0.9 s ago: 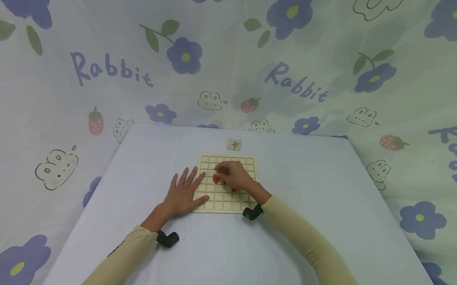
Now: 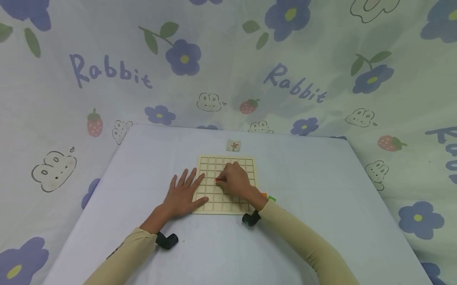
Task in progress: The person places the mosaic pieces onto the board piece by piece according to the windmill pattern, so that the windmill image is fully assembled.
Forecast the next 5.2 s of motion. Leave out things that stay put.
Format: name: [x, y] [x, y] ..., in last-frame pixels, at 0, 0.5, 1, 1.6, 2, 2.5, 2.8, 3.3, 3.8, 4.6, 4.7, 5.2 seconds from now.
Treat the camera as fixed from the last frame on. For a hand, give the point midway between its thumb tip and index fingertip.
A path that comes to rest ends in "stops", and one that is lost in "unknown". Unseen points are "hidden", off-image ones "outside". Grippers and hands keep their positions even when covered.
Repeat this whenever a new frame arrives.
green square mosaic piece: hidden [268, 208] [268, 208] [269, 209] [270, 211] [238, 194] [228, 187] stops
right hand: [212, 183] [223, 181] [257, 196] [263, 217] [263, 216] [231, 198] [221, 191] [221, 194] [230, 193] [262, 204] [262, 205] [256, 199]

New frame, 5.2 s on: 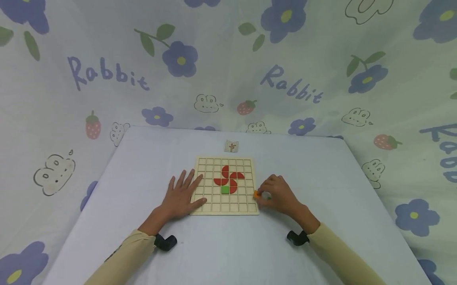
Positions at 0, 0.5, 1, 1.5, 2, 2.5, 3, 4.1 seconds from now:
orange square mosaic piece: [257, 196] [227, 199] stops
green square mosaic piece: [271, 200] [271, 200] [271, 200] [271, 200] [271, 201] [271, 202] [271, 200] [224, 206]
right hand: [254, 199] [224, 203] [221, 204] [220, 205] [244, 206] [267, 212] [263, 205] [219, 212]

